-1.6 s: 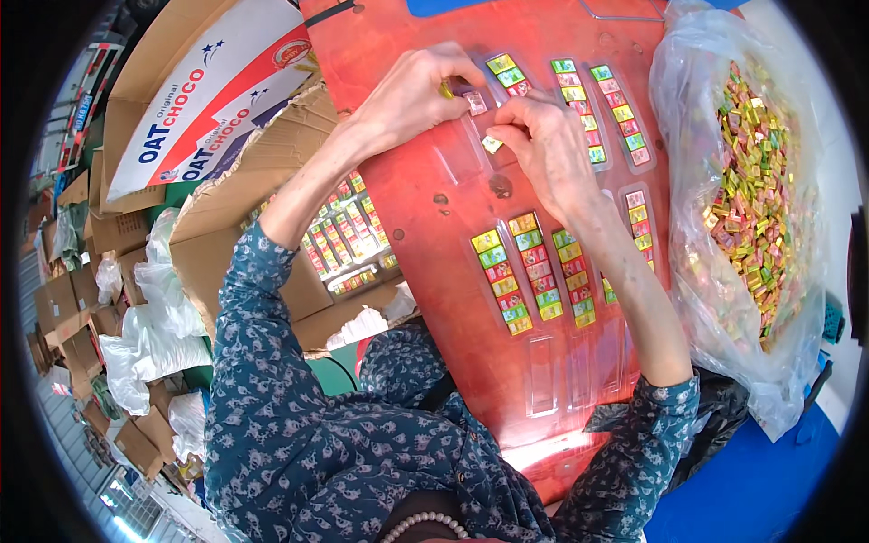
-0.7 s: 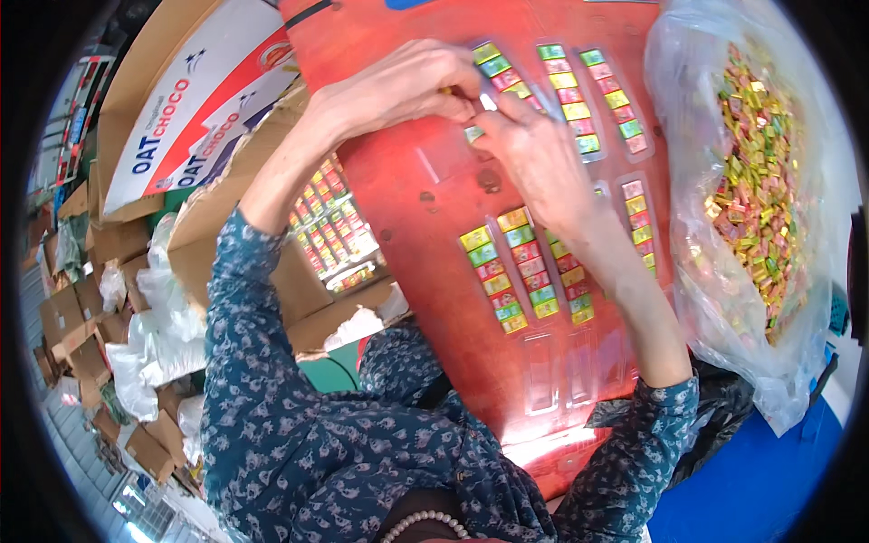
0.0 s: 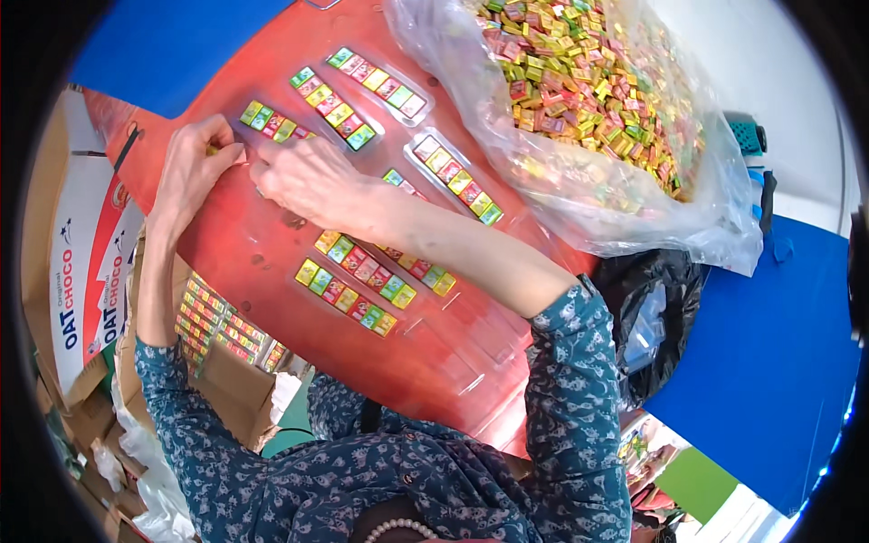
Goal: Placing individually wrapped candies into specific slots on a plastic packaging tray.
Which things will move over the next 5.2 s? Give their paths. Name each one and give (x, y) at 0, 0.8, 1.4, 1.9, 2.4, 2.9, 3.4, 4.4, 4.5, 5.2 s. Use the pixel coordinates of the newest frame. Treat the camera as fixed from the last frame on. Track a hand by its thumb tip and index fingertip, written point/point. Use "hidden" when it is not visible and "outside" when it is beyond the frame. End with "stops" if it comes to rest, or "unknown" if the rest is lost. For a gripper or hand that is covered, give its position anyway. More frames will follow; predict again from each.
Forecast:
pink wrapped candy: hidden hidden hidden hidden hidden (577, 102) (270, 183) (189, 191) (190, 191) (198, 202)
handful of wrapped candies: (212, 148) (204, 186) (195, 162) hidden hidden hidden (171, 103) (180, 210) (182, 208) (177, 191)
left hand: (237, 149)/(221, 152) (229, 183)/(223, 178) (196, 107)/(213, 136) (521, 23)/(511, 20) (539, 38)/(529, 30) (532, 40)/(515, 26) (199, 58)/(220, 55) (172, 169)/(196, 173) (171, 166)/(196, 173) (186, 156)/(199, 152)
right hand: (285, 186)/(281, 174) (266, 206)/(255, 194) (438, 80)/(415, 51) (546, 92)/(545, 82) (556, 91)/(553, 82) (579, 104)/(576, 88) (297, 173)/(280, 162) (189, 160)/(192, 159) (192, 157)/(193, 157) (208, 150)/(214, 142)

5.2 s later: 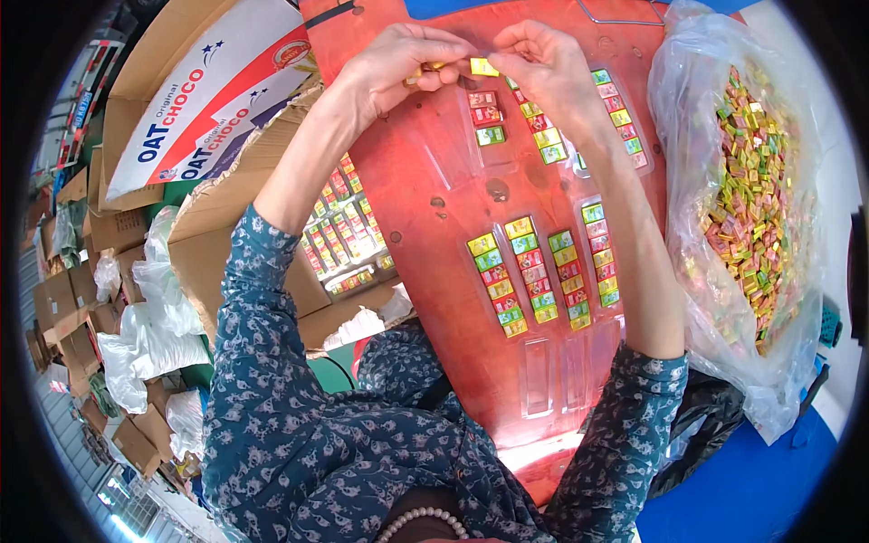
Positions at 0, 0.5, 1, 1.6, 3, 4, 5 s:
yellow wrapped candy: (483, 67) (471, 82) (474, 80) (471, 80) (469, 78) hidden (473, 84)
yellow wrapped candy: hidden hidden hidden hidden hidden (474, 62) (478, 98)
handful of wrapped candies: (426, 69) hidden hidden hidden hidden (455, 77) hidden
left hand: (463, 47)/(471, 54) (462, 68)/(469, 58) (471, 84)/(476, 71) (468, 84)/(473, 71) (472, 86)/(477, 73) (463, 7)/(505, 47) (461, 79)/(463, 67)
right hand: (489, 59)/(493, 56) (488, 72)/(488, 67) (483, 114)/(491, 98) (495, 118)/(488, 106) (515, 148)/(512, 141) (480, 67)/(475, 52) (507, 117)/(496, 109)

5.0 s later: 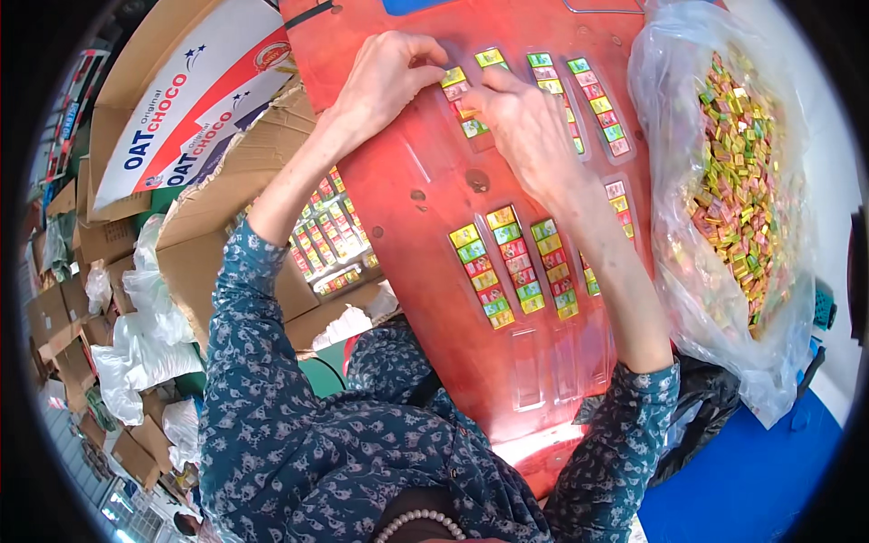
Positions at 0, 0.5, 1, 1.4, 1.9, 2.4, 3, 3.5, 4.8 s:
yellow wrapped candy: (458, 92) (460, 110) (476, 110) stops
left hand: (439, 74)/(442, 60) (434, 76)/(438, 54) (466, 76)/(452, 56) (474, 80)/(470, 80) (487, 85)/(479, 73) (512, 71)/(501, 71) (719, 6)/(734, 67) (741, 51)/(740, 68) (754, 146)/(753, 126)
right hand: (487, 110)/(475, 103) (487, 116)/(479, 111) (573, 114)/(561, 95) (724, 162)/(724, 155) (767, 175)/(766, 168) (734, 178)/(735, 166) (790, 217)/(780, 211) (803, 243)/(791, 214) (782, 187)/(776, 180)

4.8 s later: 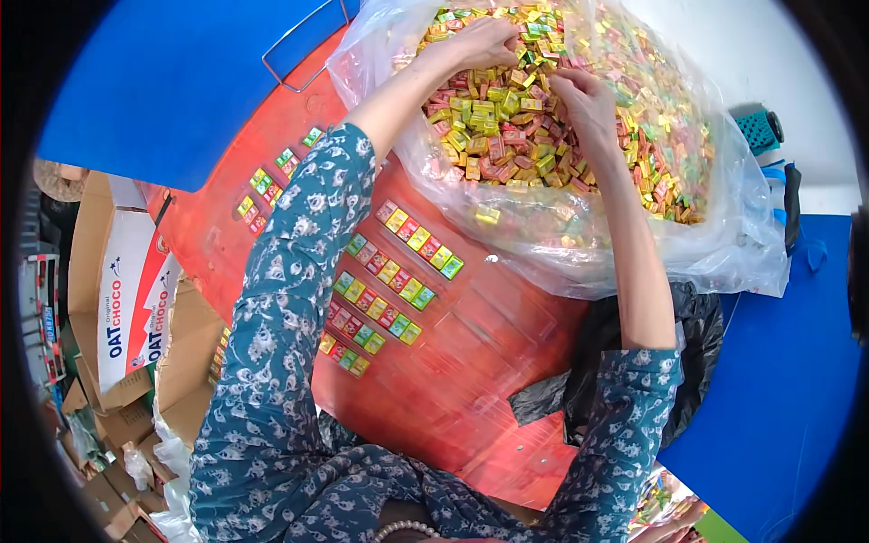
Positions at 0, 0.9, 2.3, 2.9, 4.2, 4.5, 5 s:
green wrapped candy: hidden hidden hidden (191, 245) (224, 220) (228, 222) (227, 230)
yellow wrapped candy: hidden hidden hidden (214, 240) (232, 230) (236, 225) (219, 287)
left hand: (514, 65)/(500, 48) (468, 23)/(478, 36) (448, 37)/(439, 50) (188, 250)/(191, 244) (222, 230)/(212, 227) (222, 228)/(210, 230) (190, 258)/(198, 261)
right hand: (552, 74)/(549, 74) (595, 59)/(587, 58) (525, 153)/(530, 143) (226, 243)/(227, 224) (246, 229)/(249, 210) (249, 227)/(253, 208) (236, 289)/(231, 274)

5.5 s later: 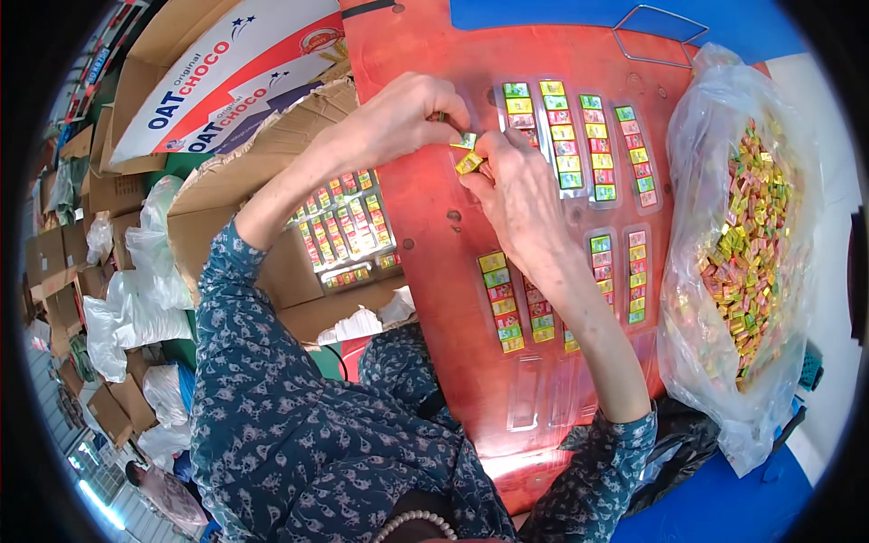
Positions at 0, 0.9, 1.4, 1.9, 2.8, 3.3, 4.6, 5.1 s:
handful of wrapped candies: hidden (424, 109) (416, 142) (416, 109) hidden hidden (748, 161) hidden
green wrapped candy: (464, 140) (462, 135) (462, 135) (462, 135) (505, 126) hidden hidden hidden
pink wrapped candy: hidden (495, 137) (455, 136) (433, 137) hidden hidden hidden hidden
left hand: (453, 134)/(461, 121) (453, 60)/(474, 99) (469, 111)/(472, 122) (443, 122)/(446, 122) (480, 130)/(480, 118) (491, 121)/(486, 110) (752, 196)/(742, 191) (733, 248)/(734, 244)
right hand: (474, 178)/(488, 158) (499, 128)/(489, 127) (473, 133)/(462, 123) (495, 152)/(484, 122) (511, 157)/(508, 145) (517, 161)/(514, 146) (747, 262)/(748, 253) (759, 271)/(759, 268)

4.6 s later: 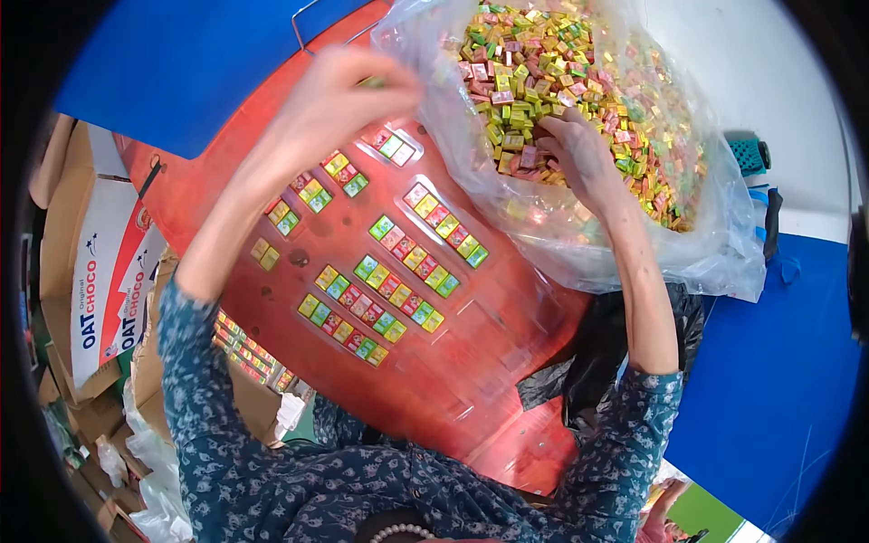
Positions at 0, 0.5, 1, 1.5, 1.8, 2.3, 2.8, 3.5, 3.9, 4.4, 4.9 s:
left hand: (405, 103)/(406, 107) (503, 145)/(505, 140) (525, 134)/(523, 124) (540, 138)/(534, 124) (526, 145)/(522, 133) (538, 147)/(532, 134) (587, 85)/(579, 87) (571, 20)/(587, 23) (569, 30)/(574, 33) (575, 41)/(586, 41) (557, 16)/(559, 19)
right hand: (544, 138)/(540, 130) (566, 133)/(566, 131) (584, 94)/(580, 103) (676, 74)/(673, 79) (644, 20)/(641, 21) (574, 31)/(573, 37) (633, 63)/(627, 62) (670, 76)/(668, 72) (680, 96)/(673, 85) (670, 132)/(665, 126) (661, 134)/(664, 136)

